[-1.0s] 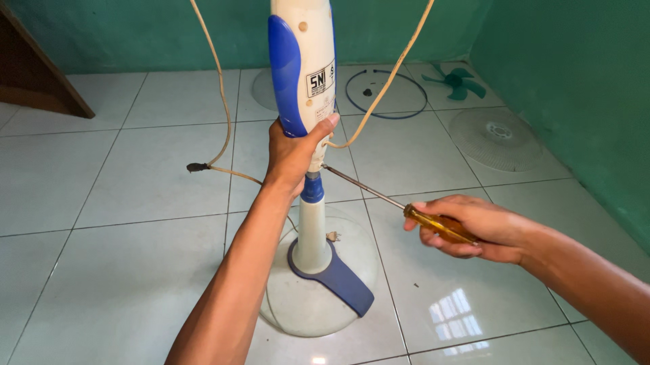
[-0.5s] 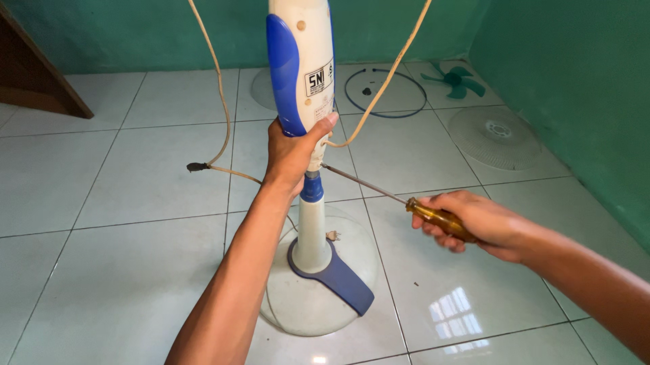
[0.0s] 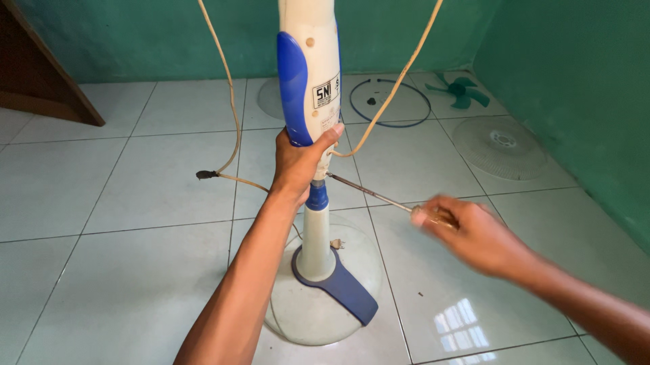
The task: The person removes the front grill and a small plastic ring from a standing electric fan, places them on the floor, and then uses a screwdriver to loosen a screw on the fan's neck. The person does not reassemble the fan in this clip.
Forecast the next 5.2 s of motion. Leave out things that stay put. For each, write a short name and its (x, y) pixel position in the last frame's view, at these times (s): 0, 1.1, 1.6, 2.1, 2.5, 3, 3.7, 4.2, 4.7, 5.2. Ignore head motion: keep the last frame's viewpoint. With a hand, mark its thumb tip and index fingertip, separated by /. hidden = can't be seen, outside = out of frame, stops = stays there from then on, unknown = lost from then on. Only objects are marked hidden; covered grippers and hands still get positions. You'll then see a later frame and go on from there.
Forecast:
right hand: (412, 218)/(417, 215) (421, 225)/(431, 210) (417, 223)/(429, 210) (418, 208)/(421, 240) (426, 203)/(415, 236) (417, 223)/(424, 220) (427, 200)/(413, 235) (418, 225)/(435, 244) (415, 223)/(419, 210) (419, 223)/(420, 214)

